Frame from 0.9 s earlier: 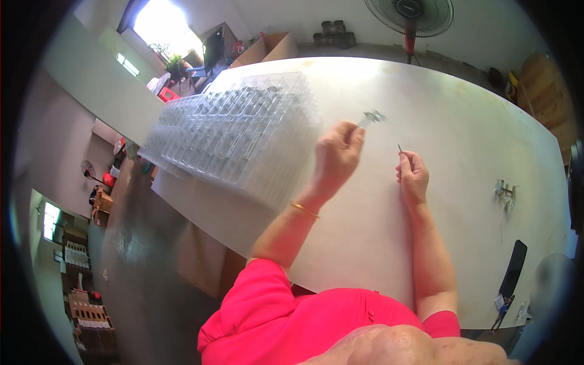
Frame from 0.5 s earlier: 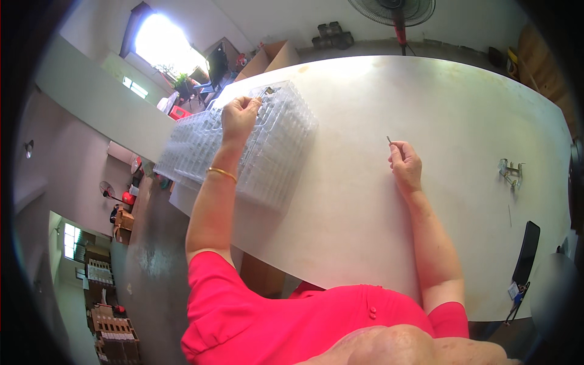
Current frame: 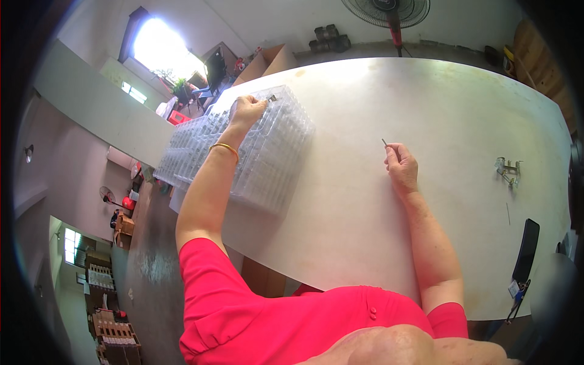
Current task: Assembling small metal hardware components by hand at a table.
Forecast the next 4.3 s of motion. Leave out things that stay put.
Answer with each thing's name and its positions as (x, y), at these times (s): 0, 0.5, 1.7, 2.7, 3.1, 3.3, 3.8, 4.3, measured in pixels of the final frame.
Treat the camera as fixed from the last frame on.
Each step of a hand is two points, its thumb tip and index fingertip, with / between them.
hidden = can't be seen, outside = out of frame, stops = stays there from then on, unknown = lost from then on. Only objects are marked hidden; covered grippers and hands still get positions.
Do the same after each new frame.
thin dark metal pin: (385, 143) (376, 141) (552, 197) hidden hidden hidden hidden hidden
left hand: (265, 102)/(259, 108) (355, 176)/(354, 170) (430, 247)/(428, 248) (428, 255)/(426, 256) stops
right hand: (388, 149)/(385, 149) (384, 147)/(383, 145) (552, 204)/(552, 203) unknown

